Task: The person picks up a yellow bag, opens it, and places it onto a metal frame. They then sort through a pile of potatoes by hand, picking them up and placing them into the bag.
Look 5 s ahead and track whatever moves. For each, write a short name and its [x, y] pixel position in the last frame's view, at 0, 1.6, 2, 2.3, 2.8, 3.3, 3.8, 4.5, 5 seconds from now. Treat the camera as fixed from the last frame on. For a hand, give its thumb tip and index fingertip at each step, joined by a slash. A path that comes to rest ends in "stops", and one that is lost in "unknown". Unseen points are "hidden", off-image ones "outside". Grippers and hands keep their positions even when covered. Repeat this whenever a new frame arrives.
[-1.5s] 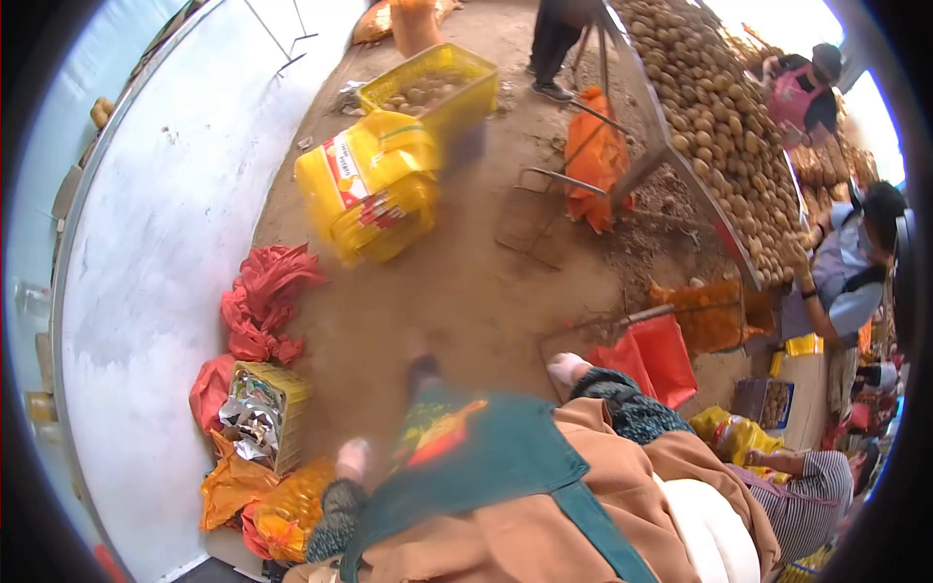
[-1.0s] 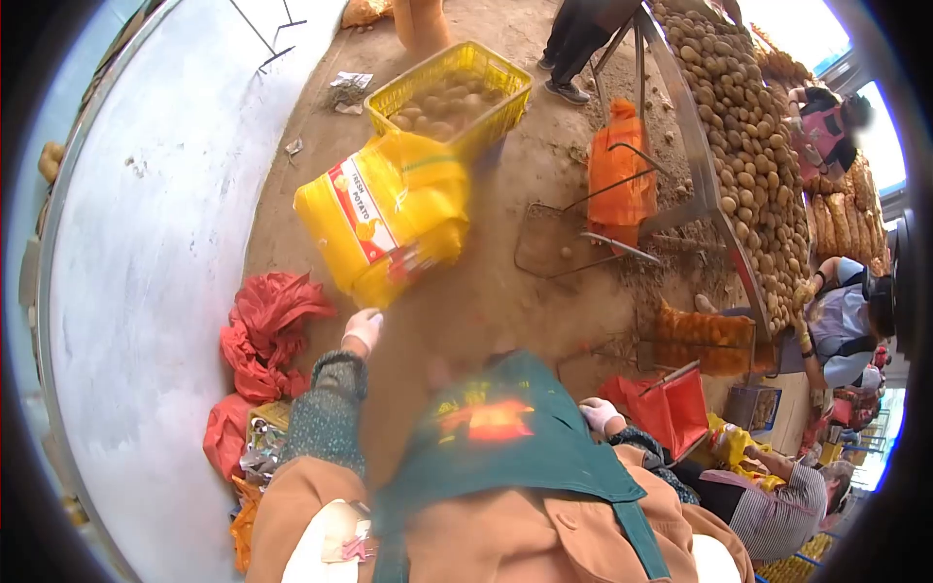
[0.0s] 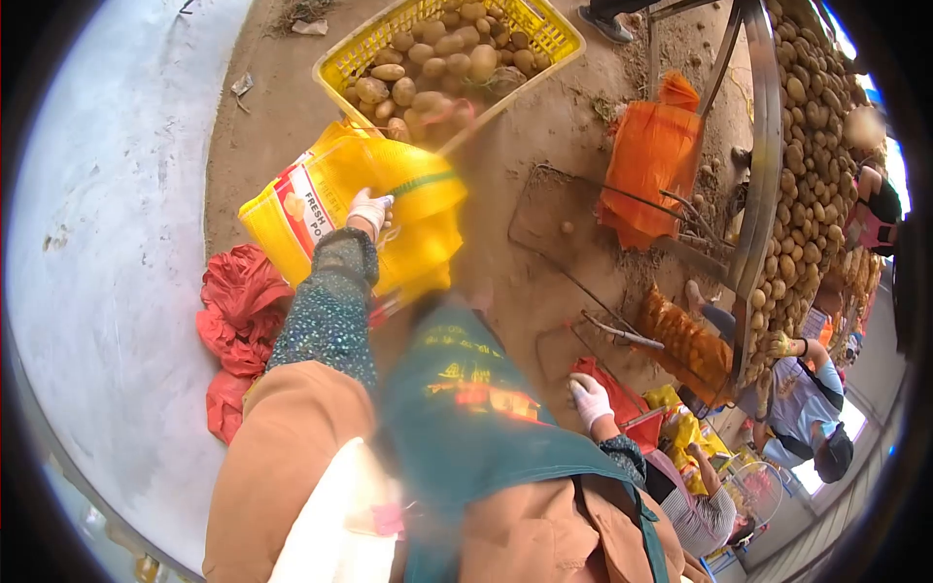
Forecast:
yellow mesh potato bag: [354, 208] [661, 212] [628, 217] [595, 264] [618, 312] [627, 324] [634, 363] [659, 251] [654, 229]
left hand: [391, 197]/[376, 189] [438, 235]/[439, 201] [655, 374]/[652, 349] [627, 359]/[629, 346] [670, 387]/[667, 371] [670, 313]/[684, 303] [696, 369]/[710, 365] [684, 251]/[687, 249] [646, 256]/[648, 248]
right hand: [571, 384]/[569, 378] [776, 347]/[776, 330] [635, 377]/[655, 335] [635, 393]/[634, 370] [677, 385]/[667, 376] [695, 371]/[691, 366] [714, 399]/[752, 384] [686, 297]/[688, 284] [679, 307]/[676, 298]

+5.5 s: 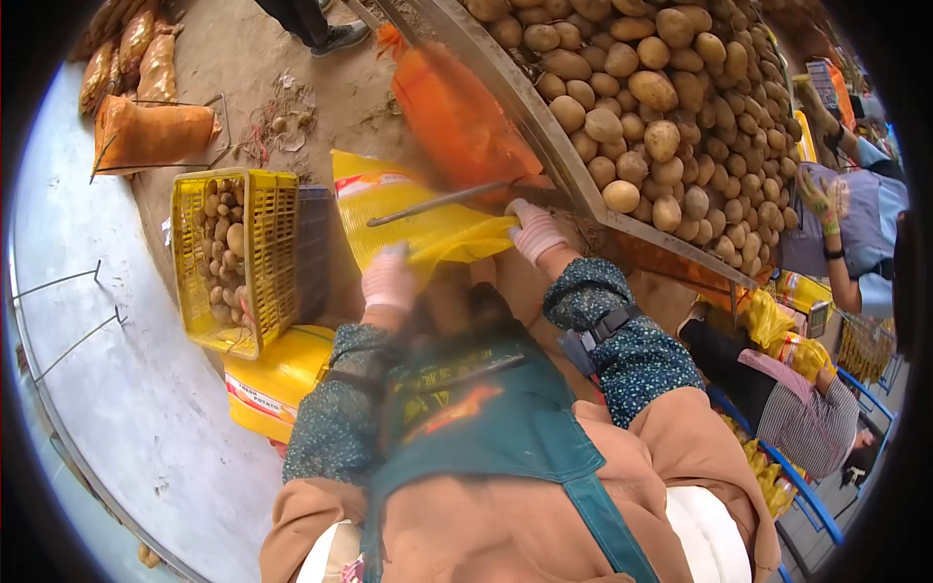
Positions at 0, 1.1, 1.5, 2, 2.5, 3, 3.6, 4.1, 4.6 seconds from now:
yellow mesh potato bag: [415, 219] [439, 221] [450, 256] [451, 282] [455, 276] [479, 272] stops
left hand: [403, 268]/[404, 249] [387, 254]/[379, 240] [406, 299]/[387, 286] [401, 334]/[388, 323] [420, 322]/[406, 316] [412, 346]/[404, 336] [354, 356]/[351, 346] [251, 271]/[258, 263] [216, 196]/[227, 190]
right hand: [510, 227]/[508, 213] [518, 216]/[511, 192] [518, 270]/[527, 263] [520, 303]/[526, 276] [510, 293]/[513, 273] [543, 331]/[549, 312] [481, 346]/[483, 323] [375, 275]/[387, 253] [331, 157]/[347, 133]

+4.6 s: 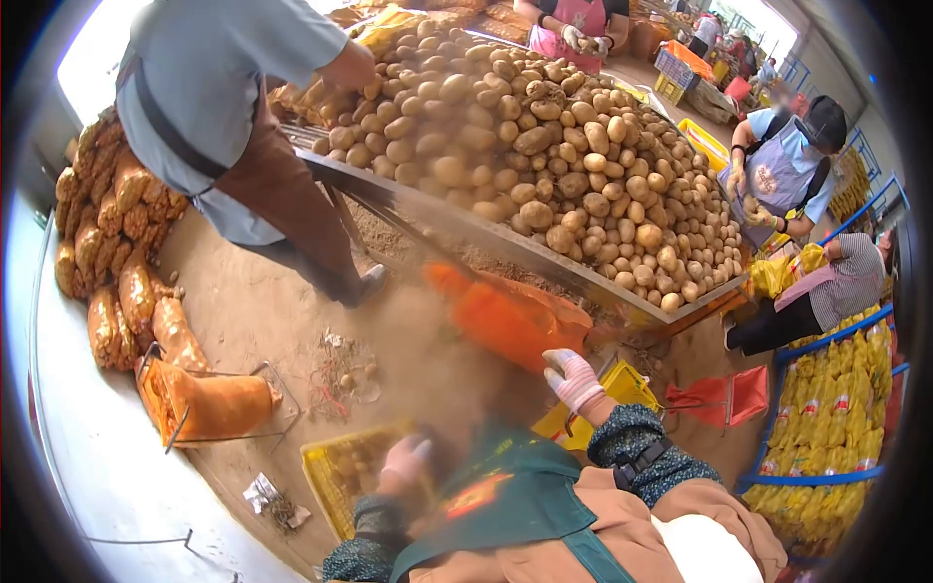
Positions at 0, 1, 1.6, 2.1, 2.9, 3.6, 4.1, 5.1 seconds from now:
pale potato: hidden hidden [394, 169] [353, 464] hidden hidden hidden hidden
round brown potato: hidden hidden hidden hidden hidden [432, 186] [453, 210] [521, 236]
small tan potato: hidden hidden hidden hidden hidden [484, 211] [489, 209] [550, 247]
left hand: [428, 443]/[423, 437] [438, 150]/[436, 129] [378, 162]/[404, 166] [348, 458]/[350, 459] [462, 178]/[458, 152] [435, 165]/[446, 172] [465, 188]/[473, 198] [545, 223]/[552, 242]
right hand: [547, 371]/[546, 355] [483, 217]/[488, 198] [492, 228]/[493, 206] [484, 231]/[487, 206] [497, 222]/[497, 200] [481, 218]/[493, 204] [484, 211]/[496, 200] [541, 241]/[552, 242]

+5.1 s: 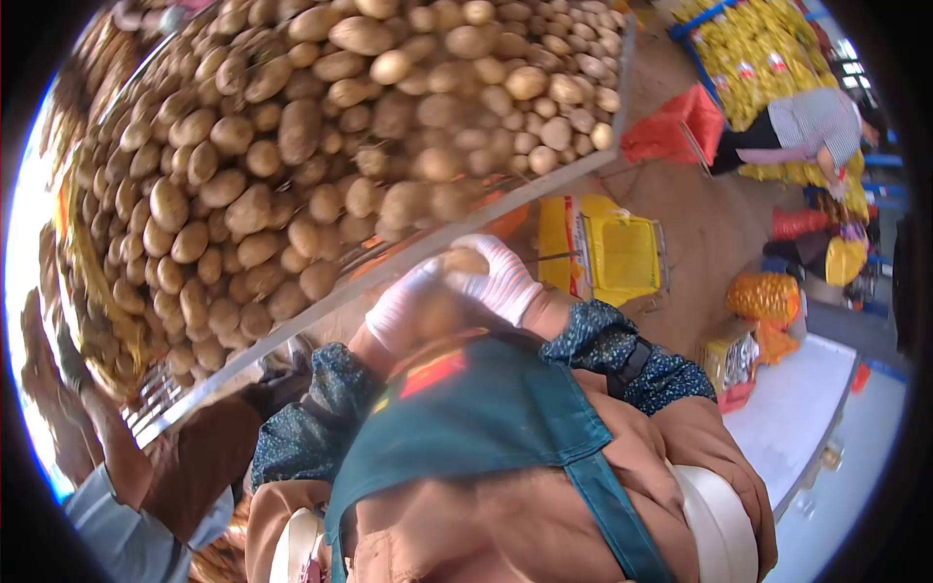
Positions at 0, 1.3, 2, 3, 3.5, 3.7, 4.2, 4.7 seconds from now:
round brown potato: [434, 310] [422, 202] [358, 223] [478, 126] [492, 70] [485, 59] [471, 47] [459, 56]
round tan potato: hidden hidden [436, 180] [541, 165] [591, 72] [606, 42] hidden hidden
left hand: [439, 267]/[462, 264] [423, 214]/[416, 181] [328, 196]/[366, 194] [478, 126]/[464, 115] [481, 60]/[485, 60] [481, 52]/[480, 54] [473, 40]/[474, 50] [443, 50]/[443, 55]
right hand: [452, 278]/[454, 247] [557, 227]/[557, 202] [467, 149]/[428, 156] [530, 125]/[496, 121] [607, 58]/[592, 57] [620, 30]/[610, 31] outside [471, 56]/[461, 46]

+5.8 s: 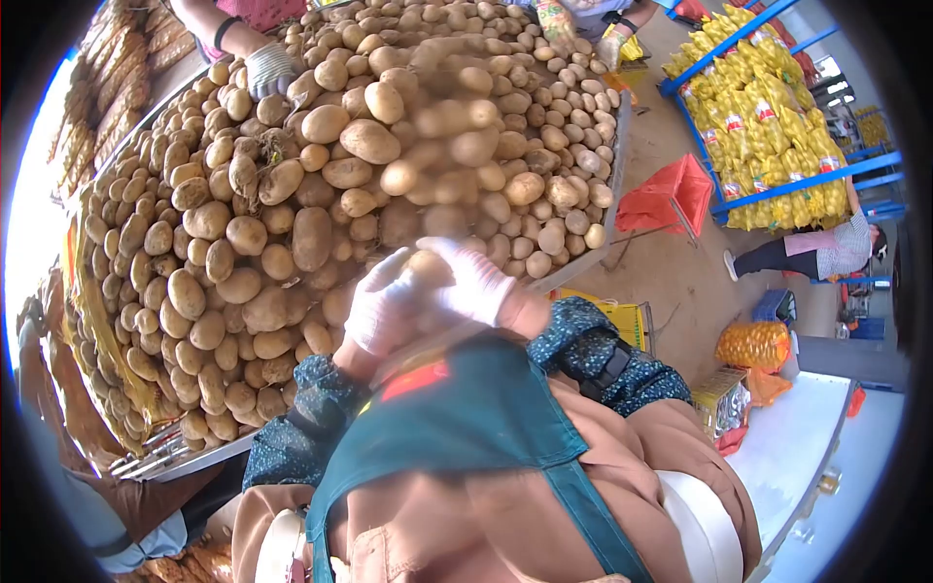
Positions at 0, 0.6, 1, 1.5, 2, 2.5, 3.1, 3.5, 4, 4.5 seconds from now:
round brown potato: [427, 270] [430, 272] [413, 271] [410, 284] [398, 291] [398, 291] [421, 294] [466, 315] [522, 325] [622, 333]
oval tan potato: [523, 188] [523, 188] [523, 188] [523, 188] [520, 186] [473, 281] [456, 331] [475, 354] hidden hidden
left hand: [414, 274]/[415, 250] [408, 270]/[410, 246] [427, 291]/[405, 248] [419, 307]/[417, 263] [367, 265]/[387, 262] [372, 261]/[395, 258] [320, 272]/[381, 255] [439, 321]/[445, 299] [511, 330]/[507, 303] [443, 324]/[440, 307]
right hand: [423, 291]/[419, 243] [423, 298]/[440, 249] [444, 279]/[441, 248] [427, 255]/[426, 233] [515, 204]/[521, 178] [457, 254]/[443, 260] [432, 305]/[412, 305] [474, 332]/[451, 312] [511, 346]/[512, 309] [611, 342]/[628, 324]

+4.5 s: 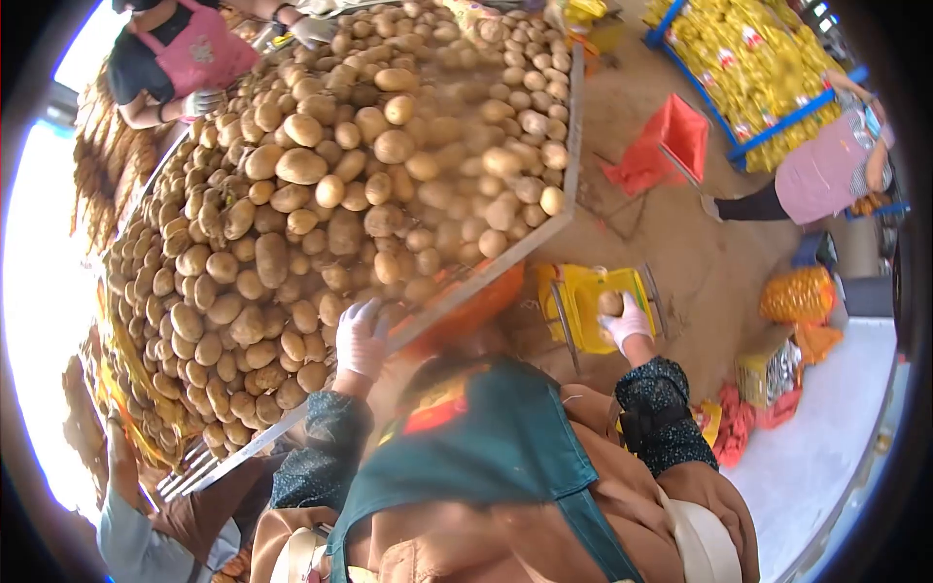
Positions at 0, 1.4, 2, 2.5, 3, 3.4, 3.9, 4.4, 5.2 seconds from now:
oval golden potato: hidden [398, 107] [570, 247] hidden hidden hidden hidden hidden hidden
large pale potato: hidden hidden hidden hidden [381, 112] [385, 132] [489, 151] [468, 127] [483, 235]
left hand: [386, 318]/[380, 302] [320, 269]/[321, 253] [357, 244]/[363, 231] [357, 263]/[362, 256] [324, 275]/[327, 263] [343, 256]/[348, 245] [354, 265]/[357, 254] [355, 272]/[359, 262] [374, 287]/[380, 274]
right hand: [597, 316]/[617, 292] [398, 120]/[400, 95] [586, 254]/[568, 249] [548, 222]/[562, 207] [374, 130]/[389, 102] [390, 152]/[388, 112] [490, 147]/[498, 135] [517, 122]/[480, 94] [484, 220]/[477, 222]

